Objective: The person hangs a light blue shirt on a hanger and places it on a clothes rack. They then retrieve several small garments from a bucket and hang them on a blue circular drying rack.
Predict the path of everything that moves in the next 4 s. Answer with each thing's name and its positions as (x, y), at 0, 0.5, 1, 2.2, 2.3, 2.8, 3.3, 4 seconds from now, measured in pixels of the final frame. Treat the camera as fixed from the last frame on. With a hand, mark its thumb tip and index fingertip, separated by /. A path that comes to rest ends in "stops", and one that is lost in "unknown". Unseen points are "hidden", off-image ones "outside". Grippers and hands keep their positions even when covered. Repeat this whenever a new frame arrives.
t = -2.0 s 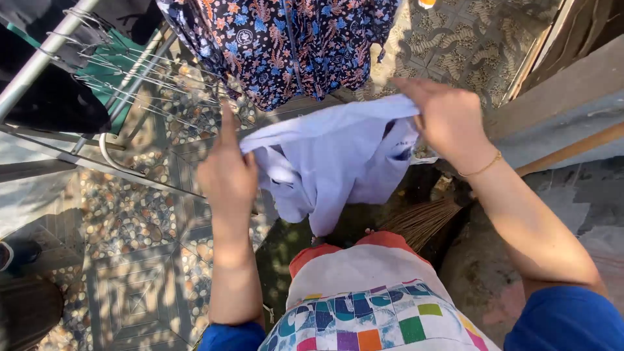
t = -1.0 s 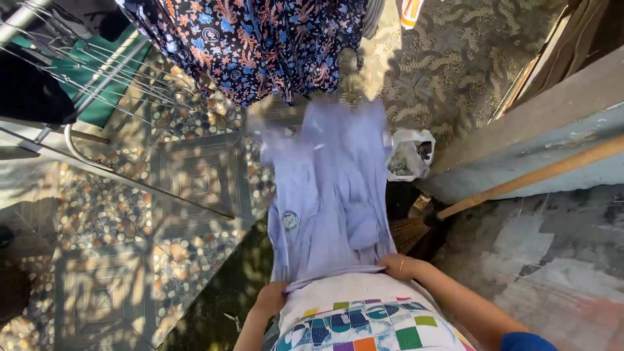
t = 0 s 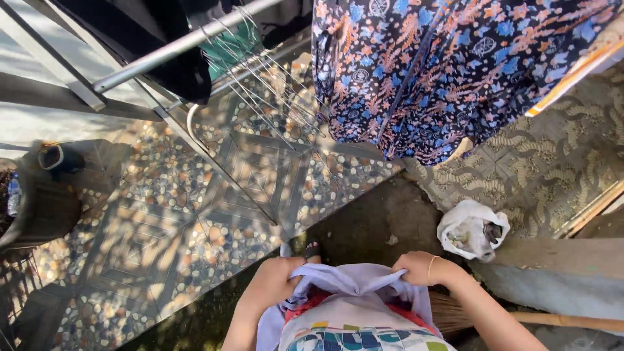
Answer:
light blue collared shirt: (346, 281) (267, 206) (253, 190) (419, 202) (434, 211) (449, 250) (439, 279) (446, 245)
wire clothes hanger: hidden (277, 69) (309, 66) (442, 246) (445, 248) (445, 261) (471, 307) (451, 225)
left hand: (297, 276)/(296, 280) (269, 251)/(255, 251) (245, 212)/(233, 212) (417, 178)/(412, 186) (435, 194)/(436, 197) (478, 234)/(454, 210) (531, 295)/(463, 257) (437, 222)/(407, 210)
right hand: (406, 278)/(397, 284) (283, 69)/(290, 71) (322, 74)/(315, 75) (488, 305)/(456, 283) (478, 296)/(444, 276) (474, 300)/(441, 278) (433, 317)/(445, 276) (538, 263)/(541, 238)

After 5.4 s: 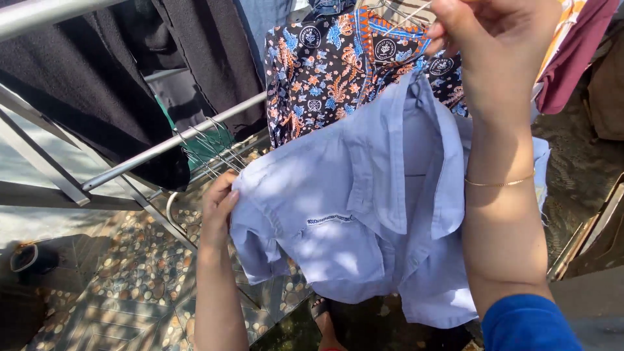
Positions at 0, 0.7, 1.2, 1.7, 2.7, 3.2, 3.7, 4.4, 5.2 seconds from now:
light blue collared shirt: (375, 200) (311, 97) (300, 94) (305, 166) (306, 172) (342, 106) (313, 92) (326, 101) (312, 86)
wire clothes hanger: (411, 132) (346, 60) (313, 23) stops
left hand: (237, 191)/(244, 193) (208, 113)/(214, 114) (135, 82)/(148, 95) (231, 136)/(242, 140) (253, 121)/(263, 123) (205, 96)/(217, 97) (200, 97)/(188, 76) (195, 75)/(199, 90) (199, 0)/outside

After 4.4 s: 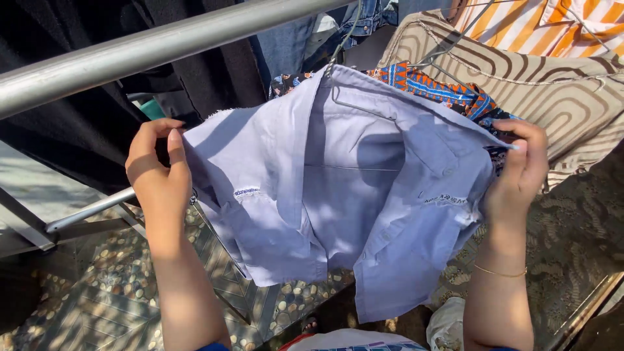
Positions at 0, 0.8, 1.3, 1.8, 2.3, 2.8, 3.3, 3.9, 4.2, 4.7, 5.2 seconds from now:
light blue collared shirt: (346, 185) (329, 170) (334, 157) (338, 156) (339, 164) (335, 159) (338, 162) (335, 164) (337, 164) (333, 160) (338, 162)
left hand: (178, 135)/(183, 152) (184, 48)/(186, 43) (258, 184)/(262, 181) (290, 176)/(289, 189) (312, 169)/(307, 178) (327, 187)/(331, 182) (334, 179)/(326, 200) (330, 182)/(330, 198) (327, 185)/(330, 200) (327, 199)/(336, 196) (327, 177)/(321, 182)
right hand: (509, 146)/(491, 134) (493, 36)/(504, 36) (375, 188)/(411, 170) (376, 189)/(395, 189) (366, 187)/(369, 187) (362, 179)/(382, 166) (354, 185)/(350, 178) (348, 179)/(348, 184) (347, 181)/(350, 177) (345, 177)/(348, 170) (357, 168)/(347, 168)

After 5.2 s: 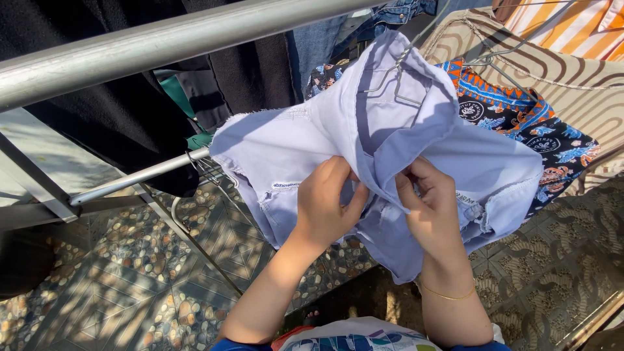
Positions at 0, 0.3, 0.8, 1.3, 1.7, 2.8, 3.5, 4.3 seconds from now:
light blue collared shirt: (375, 161) (375, 163) (366, 171) (361, 165) (364, 161) (374, 185) (358, 189) (357, 179)
left hand: (364, 177)/(357, 181) (360, 175)/(358, 180) (314, 94)/(317, 99) (336, 50)/(302, 90) (337, 39)/(296, 64) (197, 119)/(195, 128) (202, 123)/(209, 116) (287, 149)/(276, 98)
right hand: (394, 169)/(383, 168) (395, 173)/(385, 178) (448, 91)/(438, 108) (451, 56)/(458, 96) (441, 32)/(475, 79) (558, 188)/(584, 216) (498, 221)/(479, 207) (451, 153)/(469, 114)

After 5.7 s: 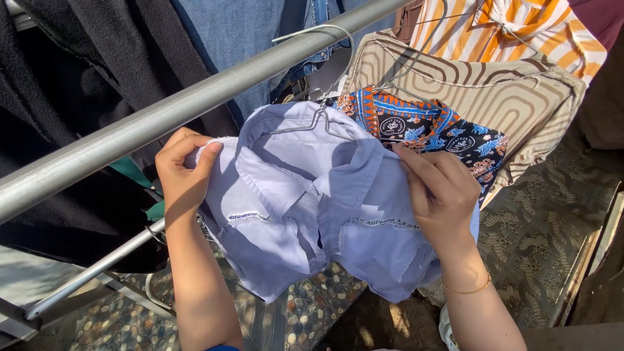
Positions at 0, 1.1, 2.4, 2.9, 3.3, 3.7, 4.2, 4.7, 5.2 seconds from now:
light blue collared shirt: (327, 200) (272, 196) hidden hidden hidden hidden hidden hidden hidden
left hand: (221, 140)/(221, 145) (374, 241)/(372, 220) outside outside outside outside (590, 0)/outside outside outside
right hand: (405, 157)/(396, 148) (433, 266)/(447, 239) outside outside outside outside (601, 2)/outside outside outside

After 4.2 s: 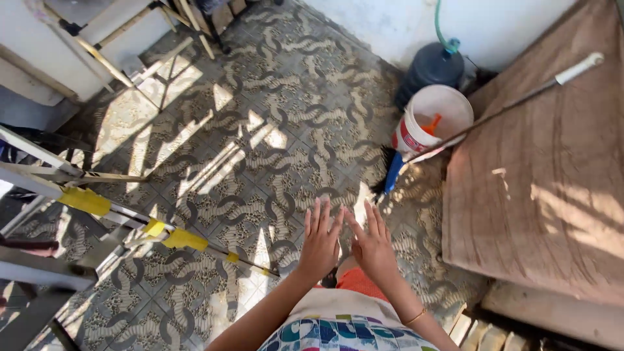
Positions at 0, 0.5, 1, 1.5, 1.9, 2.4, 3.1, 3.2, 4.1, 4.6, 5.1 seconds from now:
left hand: (334, 234)/(343, 209) (284, 93)/(279, 61) (196, 68)/(180, 42) (89, 16)/outside (16, 9)/outside outside outside outside outside outside outside
right hand: (354, 239)/(344, 213) (299, 87)/(285, 67) (211, 53)/(184, 37) outside outside outside outside outside outside outside outside

